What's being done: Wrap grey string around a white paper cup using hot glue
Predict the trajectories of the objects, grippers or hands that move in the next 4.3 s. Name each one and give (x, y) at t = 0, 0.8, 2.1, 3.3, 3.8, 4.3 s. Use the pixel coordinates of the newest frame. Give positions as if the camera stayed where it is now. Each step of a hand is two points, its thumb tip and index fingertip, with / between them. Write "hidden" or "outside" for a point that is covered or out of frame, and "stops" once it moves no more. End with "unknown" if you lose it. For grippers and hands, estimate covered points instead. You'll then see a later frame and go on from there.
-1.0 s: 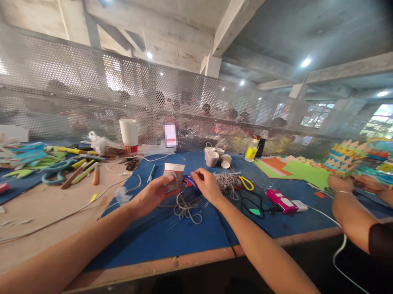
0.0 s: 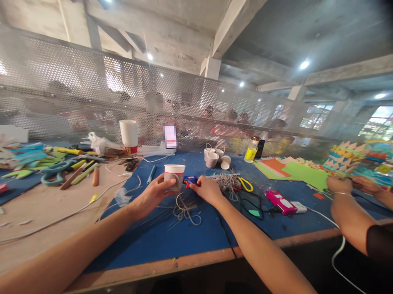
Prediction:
white paper cup with red band: (174, 176) (175, 176) (163, 170) stops
blue hot glue gun: (192, 180) (199, 161) (186, 177) stops
left hand: (176, 179)/(180, 174) (177, 181)/(181, 173) (169, 173)/(172, 165) stops
right hand: (190, 184)/(197, 185) (198, 167)/(200, 168) (185, 182)/(187, 182) stops

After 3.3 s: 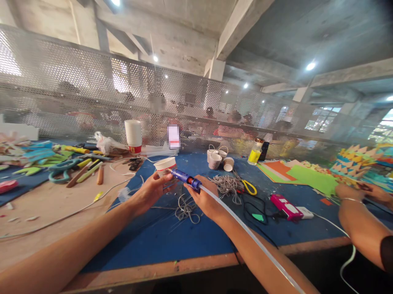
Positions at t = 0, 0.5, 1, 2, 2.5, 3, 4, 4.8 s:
blue hot glue gun: (187, 180) (187, 180) (188, 178) (190, 177) (190, 176) (192, 175) (193, 174) (194, 177)
right hand: (186, 184)/(190, 185) (186, 183)/(191, 185) (187, 182)/(192, 185) (189, 182)/(194, 184) (190, 181)/(194, 183) (191, 180)/(195, 182) (192, 179)/(195, 180) (195, 180)/(201, 186)

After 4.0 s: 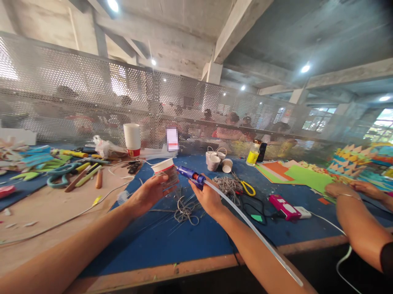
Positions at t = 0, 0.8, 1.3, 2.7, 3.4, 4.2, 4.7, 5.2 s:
white paper cup with red band: (165, 171) (167, 173) (169, 174) (172, 178) (173, 178) (175, 178) stops
blue hot glue gun: (192, 176) (193, 179) hidden (191, 188) stops
left hand: (168, 176)/(174, 168) (173, 178)/(173, 173) (176, 180)/(177, 173) (176, 181)/(180, 174) (177, 182)/(182, 174) (177, 183)/(183, 177) stops
right hand: (190, 181)/(193, 182) (194, 182)/(200, 188) (170, 188)/(177, 182) (188, 174)/(190, 177) (189, 175)/(191, 177) (189, 176)/(191, 178) (188, 176)/(190, 179) (186, 175)/(187, 178)

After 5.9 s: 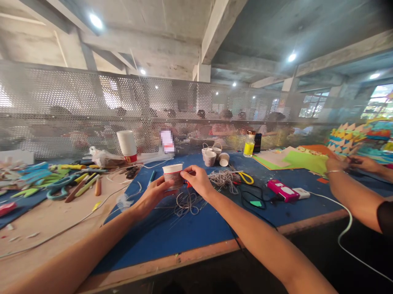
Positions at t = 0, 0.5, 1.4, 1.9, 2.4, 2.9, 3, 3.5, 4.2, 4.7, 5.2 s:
white paper cup with red band: (173, 175) (172, 176) (172, 177) (169, 175) (168, 174) (168, 173) (168, 174) (168, 174) (169, 174) (164, 173) (165, 172)
left hand: (174, 180)/(180, 174) (177, 182)/(179, 176) (176, 181)/(181, 177) (173, 179)/(177, 173) (167, 176)/(177, 173) (166, 177)/(177, 174) (167, 176)/(177, 173) (173, 179)/(172, 174) (174, 179)/(169, 176) (167, 175)/(170, 171) (169, 179)/(171, 174)
right hand: (181, 172)/(183, 175) (179, 175)/(181, 177) (180, 173)/(182, 175) (173, 179)/(173, 181) (173, 182)/(173, 183) (169, 188)/(170, 186) (170, 188)/(171, 187) (176, 185)/(176, 183) (177, 183)/(179, 183) (186, 173)/(184, 173) (189, 183)/(198, 182)

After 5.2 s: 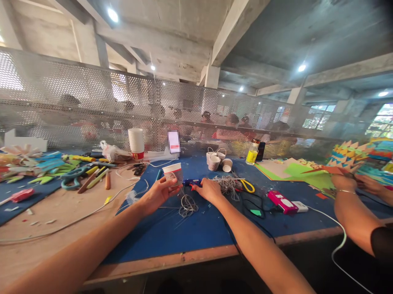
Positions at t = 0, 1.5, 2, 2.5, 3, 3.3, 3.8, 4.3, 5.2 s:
white paper cup with red band: (173, 174) (169, 171) (166, 169) stops
blue hot glue gun: (193, 183) (191, 174) (184, 179) stops
left hand: (177, 181)/(179, 176) (174, 178)/(177, 173) (174, 177)/(172, 172) stops
right hand: (194, 186)/(202, 185) (187, 179)/(186, 179) (182, 183)/(185, 182) (182, 185)/(186, 183) stops

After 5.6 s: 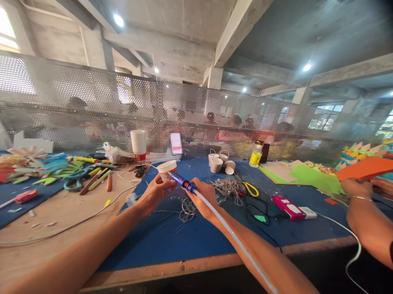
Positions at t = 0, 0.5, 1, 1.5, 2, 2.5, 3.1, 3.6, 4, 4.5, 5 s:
white paper cup with red band: (168, 171) (167, 171) (167, 170) (167, 171) (167, 170) (167, 171) (170, 173) (173, 175) stops
blue hot glue gun: (184, 182) (185, 181) (186, 180) (187, 180) (188, 180) (190, 177) (197, 174) (193, 182) (187, 191) stops
left hand: (175, 181)/(174, 172) (175, 180)/(174, 173) (174, 180)/(174, 173) (173, 180)/(174, 173) (173, 180)/(174, 173) (172, 180)/(174, 172) (175, 181)/(176, 174) (178, 183)/(178, 176) (178, 183)/(178, 176) (180, 184)/(181, 176) (179, 182)/(182, 177)
right hand: (185, 189)/(189, 187) (186, 187)/(190, 186) (186, 185)/(191, 185) (187, 185)/(192, 185) (188, 184)/(192, 185) (188, 182)/(193, 184) (195, 179)/(198, 185) (191, 185)/(198, 188) (187, 177)/(189, 180) (182, 185)/(183, 184) (183, 184)/(186, 182)

